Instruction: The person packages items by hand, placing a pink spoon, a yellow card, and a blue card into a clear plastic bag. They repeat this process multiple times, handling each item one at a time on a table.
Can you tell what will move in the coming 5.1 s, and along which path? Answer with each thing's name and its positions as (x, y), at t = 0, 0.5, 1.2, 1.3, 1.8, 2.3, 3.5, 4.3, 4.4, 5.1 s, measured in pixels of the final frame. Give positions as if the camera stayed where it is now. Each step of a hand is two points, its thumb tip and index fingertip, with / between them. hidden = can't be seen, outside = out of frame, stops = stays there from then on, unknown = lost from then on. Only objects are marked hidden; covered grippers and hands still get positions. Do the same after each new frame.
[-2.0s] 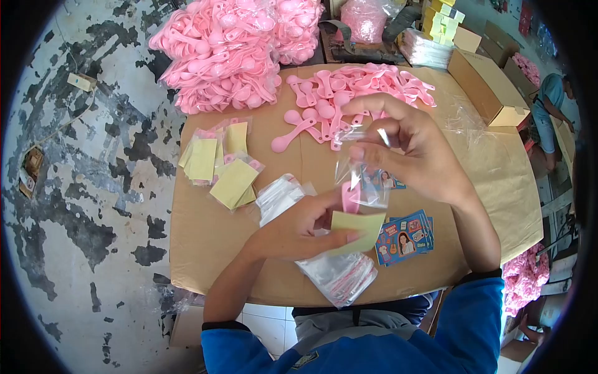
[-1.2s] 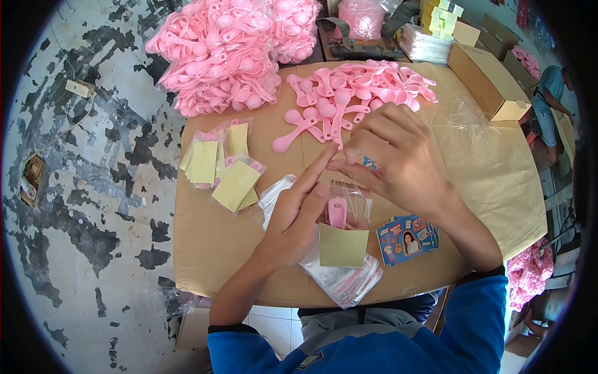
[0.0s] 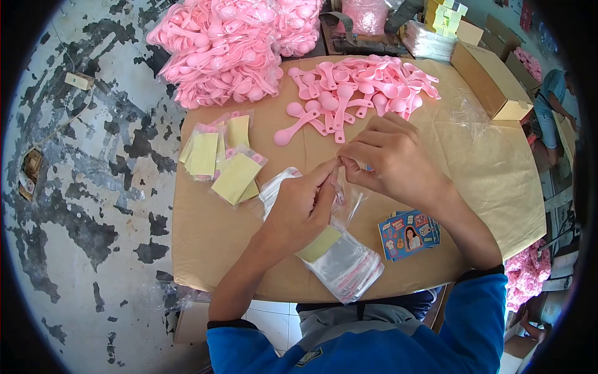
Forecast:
clear bag packed with spoon and card: (325, 220) (305, 178) (325, 187) (323, 184) (326, 180) (336, 190) (358, 179) (357, 186) (354, 185) (353, 193)
left hand: (329, 180)/(340, 156) (280, 137)/(293, 123) (308, 151)/(320, 134) (304, 148)/(316, 130) (299, 142)/(312, 130) (311, 157)/(324, 141) (323, 160)/(333, 142) (321, 165)/(330, 155) (316, 163)/(321, 147) (318, 167)/(328, 150)
right hand: (355, 165)/(355, 155) (489, 101)/(481, 103) (384, 147)/(383, 156) (416, 142)/(414, 151) (488, 69)/(484, 59) (336, 177)/(328, 164) (354, 145)/(341, 137) (358, 147)/(344, 136) (356, 147)/(343, 135) (385, 161)/(368, 164)

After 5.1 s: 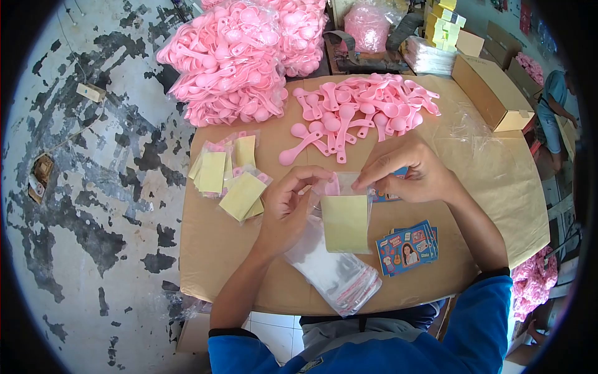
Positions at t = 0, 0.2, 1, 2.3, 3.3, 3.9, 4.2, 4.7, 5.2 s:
clear bag packed with spoon and card: (346, 213) (343, 214) (345, 207) (226, 164) stops
clear plastic bag: hidden hidden (274, 297) (267, 293) (308, 188) (319, 179) (301, 168) (307, 167) (295, 172)
blue picture card with yellow back: (387, 187) (387, 187) (387, 187) (387, 187) hidden hidden (386, 185) (386, 186) (373, 200)
left hand: (316, 188)/(326, 173) (317, 189)/(326, 176) (327, 200)/(321, 194) (241, 168)/(224, 149) (316, 178)/(328, 179) (318, 174)/(328, 168) (295, 164)/(309, 156) (322, 179)/(322, 168) (307, 169)/(321, 168)
right hand: (378, 183)/(361, 186) (378, 183)/(365, 191) (385, 177)/(376, 174) (310, 319)/(296, 312) (340, 205)/(327, 185) (365, 202)/(363, 187) (400, 198)/(394, 167) (399, 190)/(393, 167) (379, 211)/(385, 186)

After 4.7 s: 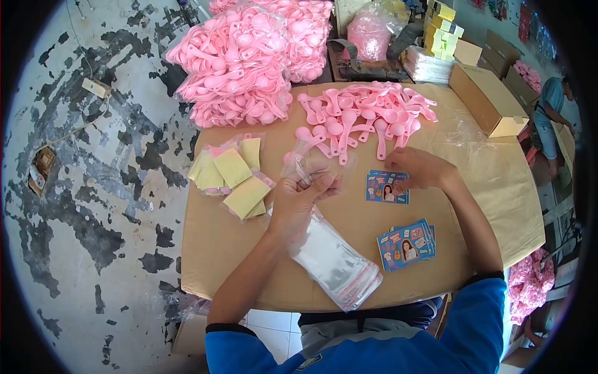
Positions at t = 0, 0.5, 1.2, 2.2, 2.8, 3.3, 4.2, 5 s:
clear plastic bag: (313, 166) (302, 170) (311, 164) (314, 167) (315, 171) (324, 179) (332, 197) (313, 170)
blue picture card with yellow back: (386, 187) (374, 199) (363, 160) (346, 181) (350, 183) (329, 180) (310, 196) (291, 174)
left hand: (328, 177)/(327, 167) (315, 167)/(327, 167) (310, 164)/(323, 159) (317, 167)/(328, 156) (325, 172)/(332, 162) (343, 193)/(342, 170) (350, 219)/(336, 175) (320, 172)/(304, 151)
right hand: (398, 191)/(392, 169) (380, 209)/(385, 187) (380, 160)/(375, 159) (356, 182)/(349, 181) (359, 186)/(352, 180) (346, 189)/(338, 178) (342, 191)/(327, 180) (388, 151)/(388, 140)

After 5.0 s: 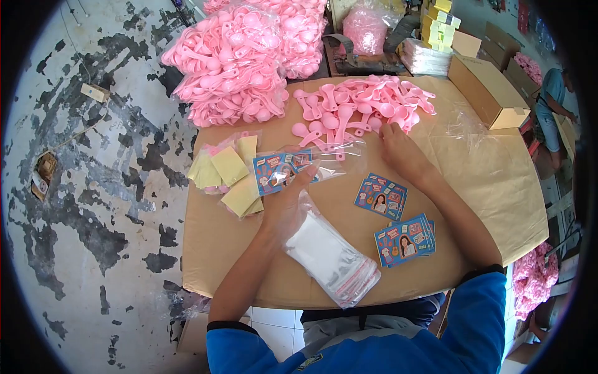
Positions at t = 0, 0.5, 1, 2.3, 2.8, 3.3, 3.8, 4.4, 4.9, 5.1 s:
clear plastic bag: (306, 166) (311, 161) (401, 92) (354, 161) (349, 176) (347, 164) (346, 159) (345, 158) (342, 158) (354, 166)
blue picture card with yellow back: (283, 171) (292, 168) (389, 108) (356, 181) (348, 198) (348, 182) (347, 180) (347, 176) (344, 175) (357, 172)
pink plastic spoon: (377, 127) (364, 151) (431, 76) (352, 159) (351, 175) (343, 158) (344, 156) (341, 148) (335, 149) (341, 144)
left hand: (313, 168)/(297, 148) (304, 163)/(300, 140) (292, 105)/(310, 85) (337, 145)/(348, 131) (340, 159)/(342, 133) (330, 138)/(338, 131) (338, 143)/(347, 142) (314, 131)/(324, 124) (326, 135)/(335, 132) (333, 138)/(341, 127)
right hand: (385, 145)/(385, 134) (393, 144)/(377, 142) (453, 67)/(444, 49) (365, 128)/(359, 115) (352, 142)/(351, 131) (457, 60)/(456, 71) (455, 70)/(447, 65) (343, 154)/(335, 137) (345, 149)/(336, 141) (351, 135)/(339, 127)

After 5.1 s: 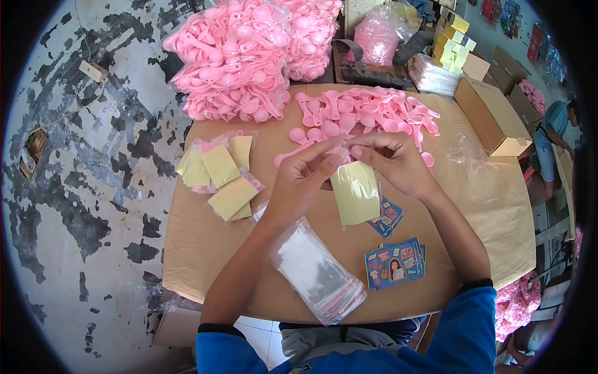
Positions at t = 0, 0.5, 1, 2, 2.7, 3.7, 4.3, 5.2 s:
clear plastic bag: (354, 185) (340, 193) (345, 193) (217, 188) stops
blue picture card with yellow back: (356, 193) (339, 199) (345, 202) (216, 191) stops
pink plastic spoon: (343, 160) (333, 169) (336, 172) hidden hidden hidden hidden hidden
clear plastic bag: hidden hidden (307, 267) (307, 260) (351, 174) (304, 154) (303, 153) (294, 156)
blue picture card with yellow back: (386, 217) (386, 217) (386, 217) (386, 217) (386, 217) (370, 207) (375, 212) (345, 165)
left hand: (336, 153)/(345, 142) (323, 168)/(338, 162) (335, 187)/(329, 177) (296, 274)/(303, 263) (343, 168)/(356, 167) (331, 164)/(332, 155) (320, 155)/(318, 150) (311, 151)/(312, 143)
right hand: (355, 152)/(343, 141) (373, 170)/(357, 173) (379, 168)/(370, 169) (336, 248)/(336, 245) (375, 164)/(377, 175) (376, 218)/(374, 194) (375, 220)/(374, 192) (352, 170)/(346, 161)

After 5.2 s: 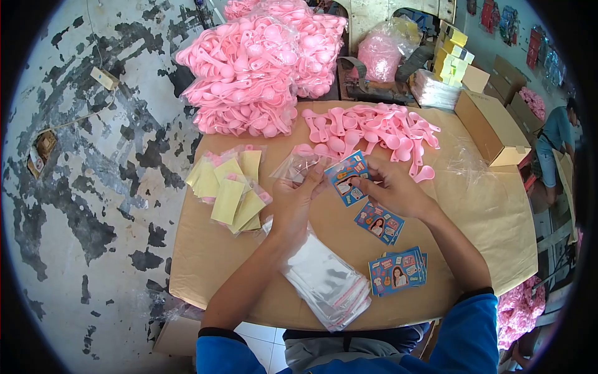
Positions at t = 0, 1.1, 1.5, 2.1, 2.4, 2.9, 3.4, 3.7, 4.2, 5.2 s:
clear plastic bag: (304, 169) (309, 162) (341, 179) (328, 183) (330, 182) (311, 175) (302, 176) (304, 171) (336, 184) (368, 216)
blue picture card with yellow back: (350, 178) (342, 170) (333, 176) (300, 182) (303, 180) (288, 177) (280, 178) (283, 175) (318, 185) (366, 235)
pink plastic spoon: (422, 175) (422, 175) (422, 175) (422, 175) (413, 183) (378, 150) (345, 163) (354, 149) (365, 178) (369, 212)
left hand: (319, 165)/(319, 158) (307, 163)/(314, 158) (342, 179)/(340, 165) (329, 181)/(321, 161) (330, 174)/(325, 158) (314, 165)/(309, 150) (302, 160)/(297, 147) (302, 162)/(297, 145) (331, 182)/(336, 163) (369, 201)/(378, 198)
right hand: (356, 183)/(351, 174) (352, 177)/(346, 184) (351, 181)/(345, 186) (374, 195)/(367, 186) (411, 191)/(408, 184) (396, 132)/(390, 141) (381, 145)/(367, 162) (393, 138)/(378, 154) (377, 173)/(368, 172) (373, 179)/(368, 170)

